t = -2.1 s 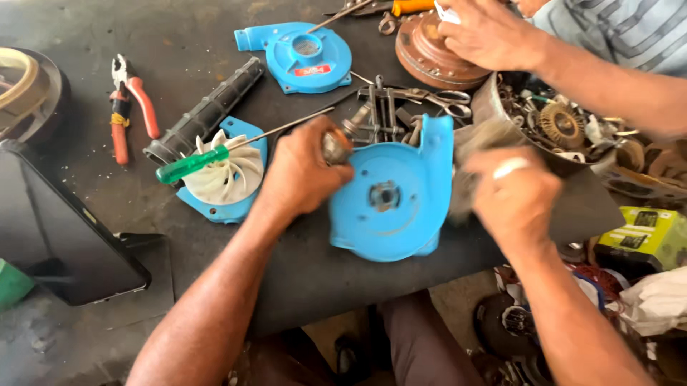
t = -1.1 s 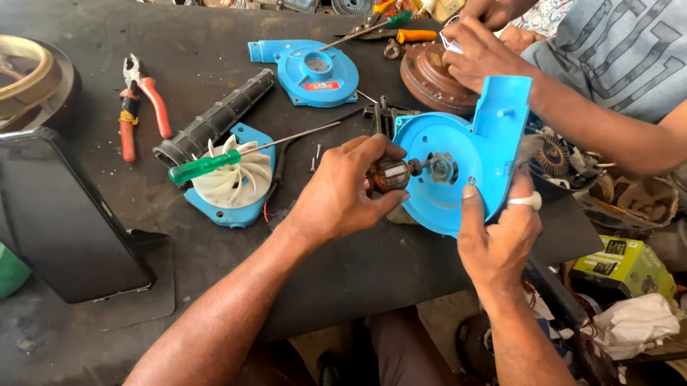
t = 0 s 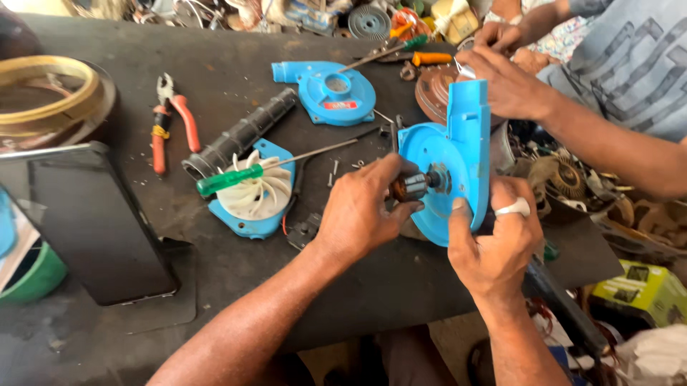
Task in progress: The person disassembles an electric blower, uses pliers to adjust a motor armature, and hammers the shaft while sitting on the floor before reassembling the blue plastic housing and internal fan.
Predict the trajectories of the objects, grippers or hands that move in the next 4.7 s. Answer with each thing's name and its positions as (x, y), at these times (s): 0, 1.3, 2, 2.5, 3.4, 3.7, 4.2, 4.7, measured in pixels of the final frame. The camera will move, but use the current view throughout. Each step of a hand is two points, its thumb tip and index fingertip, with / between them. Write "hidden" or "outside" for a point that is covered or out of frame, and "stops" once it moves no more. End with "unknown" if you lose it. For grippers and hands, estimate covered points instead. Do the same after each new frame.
blue blower housing half with bearing seat: (448, 174) (402, 175) (344, 206) (446, 113) (428, 141) (413, 144) (427, 151) (433, 155)
copper-wound motor armature: (411, 186) (372, 196) (358, 192) (333, 174) (395, 185) (396, 182) (407, 181) (407, 185)
left hand: (419, 209)/(409, 173) (400, 204)/(378, 176) (363, 219)/(358, 190) (357, 183)/(342, 165) (419, 195)/(393, 168) (408, 190)/(388, 163) (417, 190)/(401, 165) (423, 194)/(402, 171)
right hand: (461, 199)/(477, 177) (441, 175)/(397, 151) (383, 242)/(397, 120) (443, 167)/(485, 88) (439, 173)/(487, 118) (445, 176)/(462, 139) (459, 175)/(472, 141) (473, 191)/(478, 157)

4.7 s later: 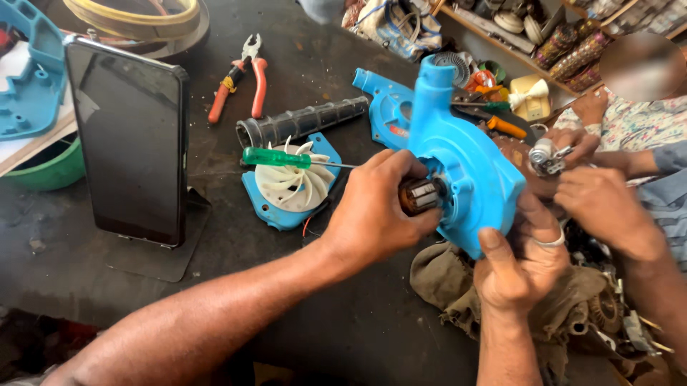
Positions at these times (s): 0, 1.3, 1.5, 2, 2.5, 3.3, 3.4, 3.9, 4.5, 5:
blue blower housing half with bearing seat: (464, 172) outside outside hidden outside (365, 349) (390, 349) (445, 341) (437, 300) (410, 292)
copper-wound motor armature: (420, 195) outside outside outside outside outside outside (446, 356) (434, 307) (406, 294)
left hand: (436, 212)/(420, 177) outside outside outside outside outside outside outside/(411, 331) (453, 262)/(422, 273) (403, 263)/(392, 249)
right hand: (497, 231)/(516, 194) outside outside unknown

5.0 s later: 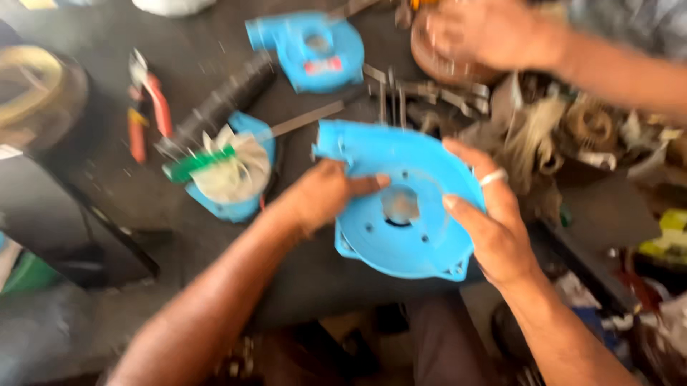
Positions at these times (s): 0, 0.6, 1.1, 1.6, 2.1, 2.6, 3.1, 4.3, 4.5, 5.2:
blue blower housing half with bearing seat: (401, 202) (421, 174) (440, 200) (423, 182) (446, 191) (450, 206) (457, 200) (424, 206) (421, 205) (410, 210)
copper-wound motor armature: (400, 205) (423, 180) (449, 208) (428, 201) (448, 196) (418, 202) (427, 193) (427, 207) (424, 208) (415, 210)
white plastic impeller fan: (227, 168) (227, 168) (227, 168) (227, 168) (227, 168) (227, 168) (133, 105) outside outside outside
long screwdriver with translucent green handle: (235, 152) (235, 152) (235, 152) (235, 152) (235, 152) (195, 69) (296, 97) stops
left hand: (384, 178)/(381, 172) (396, 218)/(403, 178) (421, 230)/(424, 198) (414, 230)/(409, 197) (415, 226)/(411, 199) (411, 227)/(409, 198) (418, 222)/(416, 193) (419, 233)/(407, 213) (414, 235)/(402, 215) (404, 238)/(392, 222)
right hand: (447, 196)/(446, 147) (461, 177)/(463, 128) (449, 245)/(448, 178) (427, 238)/(417, 164) (407, 170)/(379, 118) (237, 85)/(222, 69) (259, 131)/(217, 90) outside outside outside

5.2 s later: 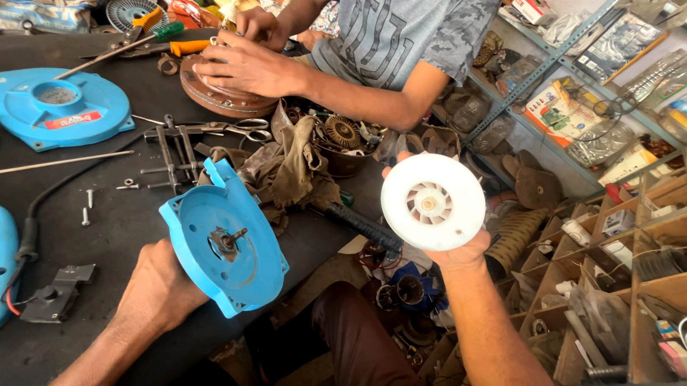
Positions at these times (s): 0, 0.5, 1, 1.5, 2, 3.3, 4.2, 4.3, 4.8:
blue blower housing half with bearing seat: (225, 241) (225, 244) (225, 244) (231, 240) (232, 238) (266, 242) (260, 235) stops
copper-wound motor armature: (230, 239) (229, 242) (230, 242) (235, 239) (235, 237) (269, 243) (264, 234) (265, 233) (267, 230)
white plastic impeller fan: (433, 202) (452, 215) (453, 207) (443, 207) (417, 201) (328, 212) (352, 199) (353, 200) (331, 209)
left hand: (226, 271)/(210, 258) (226, 275)/(208, 260) (224, 273)/(209, 264) (231, 269)/(215, 256) (234, 265)/(215, 252) (255, 267)/(240, 249) (246, 257)/(232, 245) (246, 256)/(233, 243) (254, 255)/(240, 235)
right hand: (491, 238)/(427, 159) (500, 215)/(445, 171) (499, 223)/(436, 174) (486, 216)/(435, 168) (462, 214)/(421, 176) (350, 225)/(342, 167) (361, 211)/(455, 200) (359, 215)/(464, 190) (347, 231)/(437, 160)

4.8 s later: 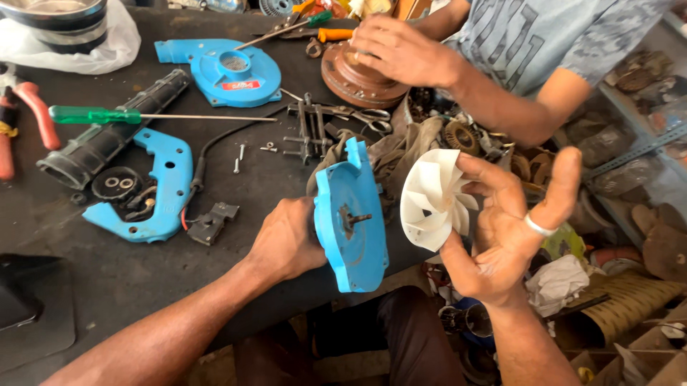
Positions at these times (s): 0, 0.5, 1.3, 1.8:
copper-wound motor armature: (354, 220) (355, 219) (325, 231) (327, 232)
white plastic impeller fan: (436, 199) (407, 218) (390, 207) (389, 208)
left hand: (339, 241)/(328, 221) (342, 242)/(326, 217) (344, 264)/(348, 243) (342, 269)/(340, 260)
right hand: (443, 228)/(562, 163) (428, 244)/(426, 186) (419, 227)/(404, 165) (411, 229)/(396, 172)

